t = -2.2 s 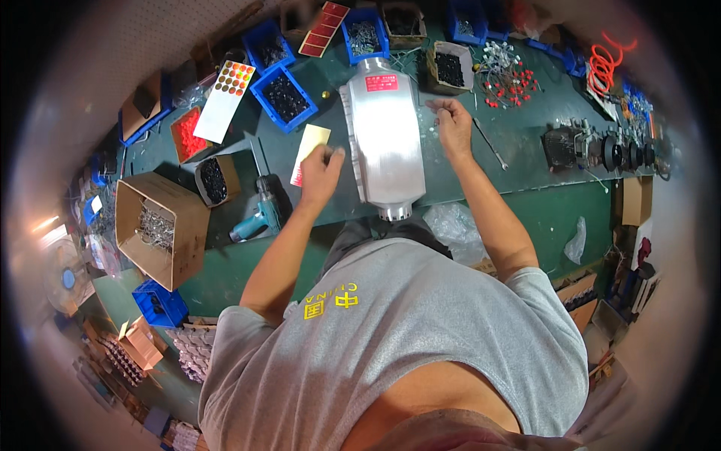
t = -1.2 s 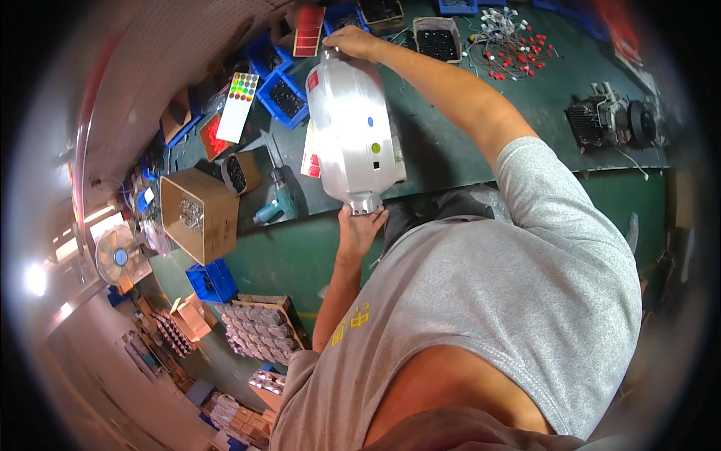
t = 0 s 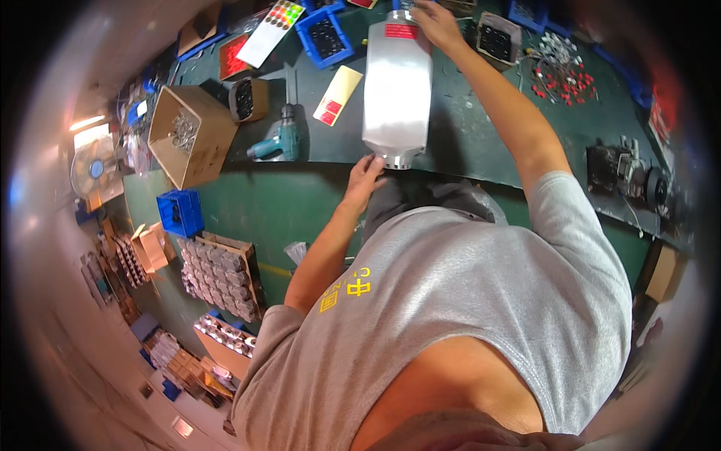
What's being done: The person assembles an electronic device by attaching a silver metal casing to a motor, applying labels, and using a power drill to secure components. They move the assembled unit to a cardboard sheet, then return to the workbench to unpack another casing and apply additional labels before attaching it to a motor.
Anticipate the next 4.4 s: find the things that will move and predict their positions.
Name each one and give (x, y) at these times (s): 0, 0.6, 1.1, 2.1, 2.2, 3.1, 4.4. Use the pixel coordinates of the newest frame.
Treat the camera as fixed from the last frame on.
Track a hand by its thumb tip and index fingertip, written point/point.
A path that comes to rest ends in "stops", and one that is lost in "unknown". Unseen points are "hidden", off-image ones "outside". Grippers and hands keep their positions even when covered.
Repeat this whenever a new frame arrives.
silver casing cover with red label: (398, 90) (404, 88) (402, 88) (392, 83) (393, 83) (386, 81) (404, 95)
gray lower casing shell: hidden hidden (434, 100) (421, 99) (422, 99) (419, 95) (367, 95)
teal power drill: (282, 139) (287, 136) (275, 137) (385, 166) (394, 168) (404, 166) (267, 22)
left hand: (378, 159)/(376, 156) (278, 157)/(280, 132) (273, 148)/(268, 127) (352, 167)/(361, 146) (357, 163)/(371, 144) (366, 168)/(376, 150) (288, 45)/(292, 33)
right hand: (413, 11)/(413, 6) (426, 166)/(437, 161) (390, 158)/(395, 154) (378, 155)/(384, 163) (378, 154)/(385, 164) (409, 156)/(419, 144) (401, 54)/(401, 46)

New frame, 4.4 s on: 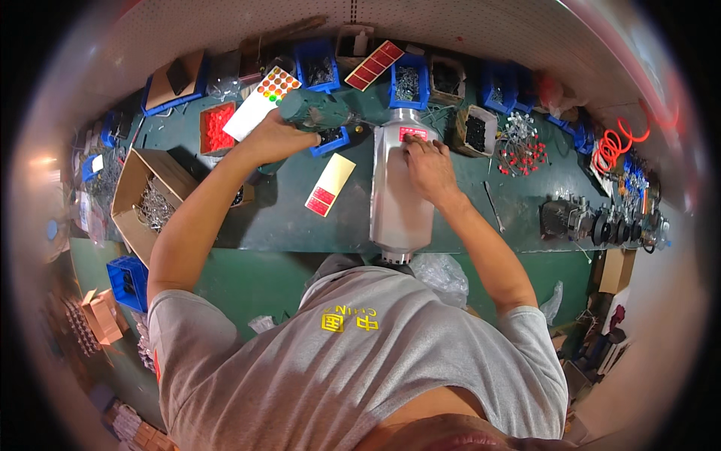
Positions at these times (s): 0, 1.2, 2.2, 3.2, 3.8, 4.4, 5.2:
silver casing cover with red label: (402, 189) (395, 190) (407, 201) (399, 196) (412, 194) (473, 219) (498, 223)
teal power drill: (309, 113) (405, 87) (274, 187) (301, 219) (299, 227) stops
left hand: (317, 140)/(316, 123) (366, 106)/(368, 97) (297, 197)/(290, 179) (297, 231)/(289, 215) (413, 111)/(406, 105) (469, 122)/(460, 113) (448, 161)/(438, 158)
right hand: (411, 156)/(410, 146) (409, 159)/(409, 151) (396, 143)/(391, 138) (427, 227)/(425, 219) (419, 250)/(402, 251) (460, 274)/(453, 272) (507, 240)/(503, 240)

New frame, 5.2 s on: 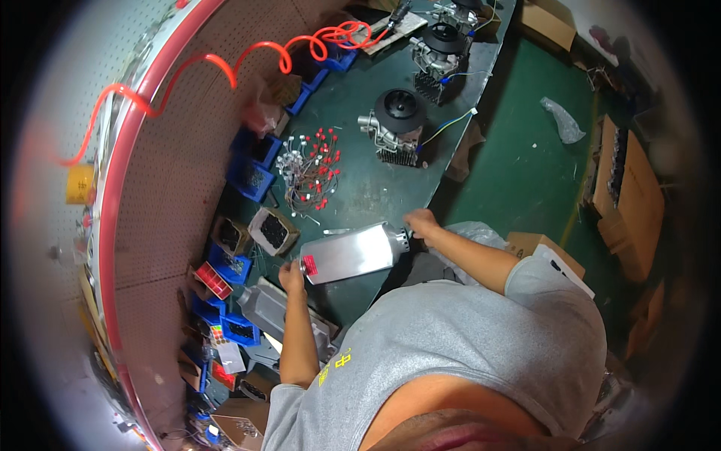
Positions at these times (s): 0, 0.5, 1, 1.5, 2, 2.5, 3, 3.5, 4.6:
silver casing cover with red label: (350, 254) (332, 276) stops
gray lower casing shell: (282, 316) (282, 316) (282, 316) (282, 316) (282, 316) (282, 316) (282, 316) (282, 316) (310, 321)
finned motor with black fan: (398, 127) (402, 128) (395, 176) (340, 244) (276, 340) (278, 337) (283, 334) (284, 331) (287, 327)
left hand: (296, 259)/(295, 261) (396, 115)/(385, 104) (392, 218)/(377, 185) (337, 262)/(320, 257) (295, 354)/(292, 354) (306, 361)/(306, 358) (311, 355)/(311, 351) (312, 348)/(314, 348) (308, 340)/(312, 339)
right hand: (403, 218)/(405, 220) (425, 136)/(398, 152) (414, 160)/(399, 167) (359, 220)/(358, 208) (280, 327)/(276, 300) (274, 320)/(271, 282) (281, 323)/(275, 281) (277, 302)/(283, 275) (329, 313)/(339, 303)

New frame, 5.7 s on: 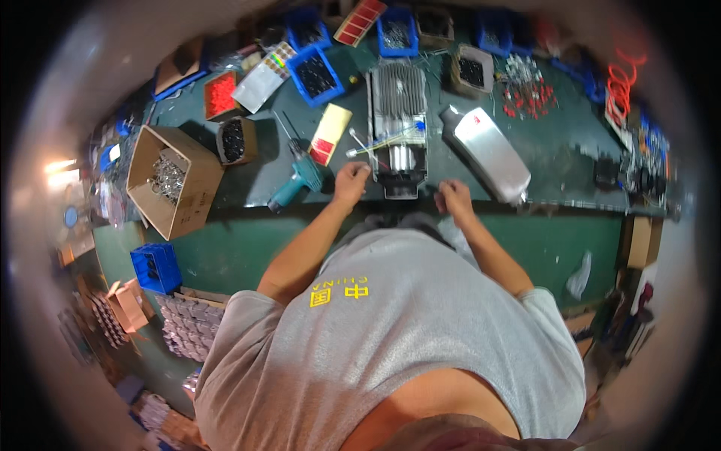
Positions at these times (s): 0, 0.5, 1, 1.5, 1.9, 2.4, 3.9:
left hand: (368, 167)/(367, 166) (381, 148)/(373, 141) (335, 192)/(333, 190) (336, 211)/(335, 212) (335, 196)/(333, 196) (289, 165)/(288, 165) (311, 155)/(309, 156)
right hand: (441, 182)/(438, 185) (441, 199)/(438, 199) (444, 189)/(441, 190) (451, 198)/(450, 200) (466, 205)/(465, 207) (473, 234)/(474, 236) (434, 51)/(435, 44)

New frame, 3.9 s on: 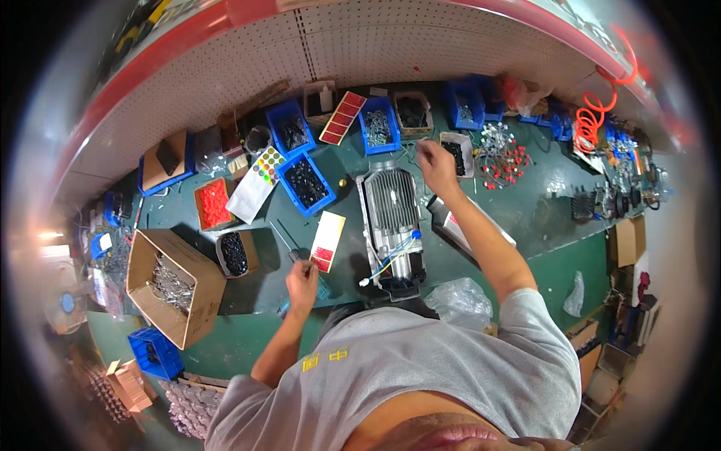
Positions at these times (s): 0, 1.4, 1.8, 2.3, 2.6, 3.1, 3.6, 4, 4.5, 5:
left hand: (315, 266)/(312, 266) (370, 299)/(369, 296) (363, 288)/(361, 291) (366, 265)/(364, 271) (371, 267)/(364, 274) (371, 264)/(362, 271) (364, 256)/(361, 258) (366, 243)/(365, 244) (362, 287)/(361, 285) (362, 308)/(361, 306)
right hand: (421, 152)/(421, 144) (379, 303)/(378, 283) (396, 299)/(394, 286) (425, 282)/(422, 275) (424, 277)/(420, 270) (422, 280)/(418, 273) (425, 280)/(421, 273) (427, 280)/(423, 273) (430, 214)/(430, 207) (407, 195)/(405, 193)

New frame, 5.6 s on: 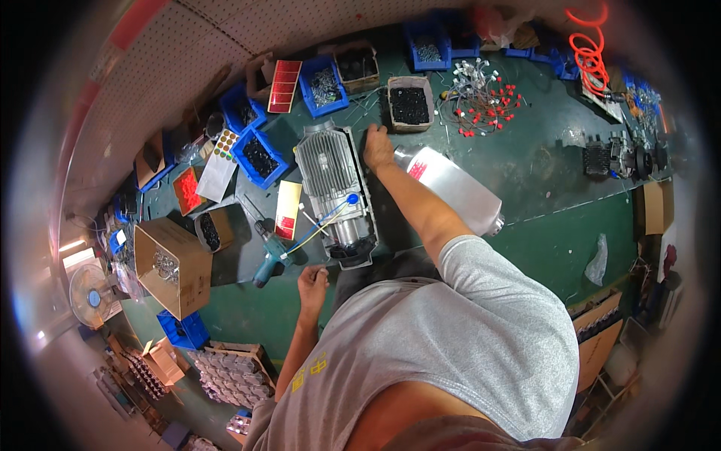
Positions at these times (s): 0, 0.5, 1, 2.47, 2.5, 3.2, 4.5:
sensor wire with red and white connectors: hidden hidden hidden (387, 134) (386, 138) (345, 173) (334, 172)
left hand: (323, 270)/(325, 268) (300, 271)/(302, 269) (294, 264)/(296, 262) (384, 123)/(393, 122) (379, 126)/(389, 125) (344, 183)/(345, 183) (336, 179)/(327, 167)
right hand: (373, 143)/(373, 132) (376, 140)/(378, 135) (400, 125)/(398, 123) (409, 174)/(408, 168) (404, 183)/(403, 177) (342, 148)/(353, 157) (331, 150)/(335, 125)

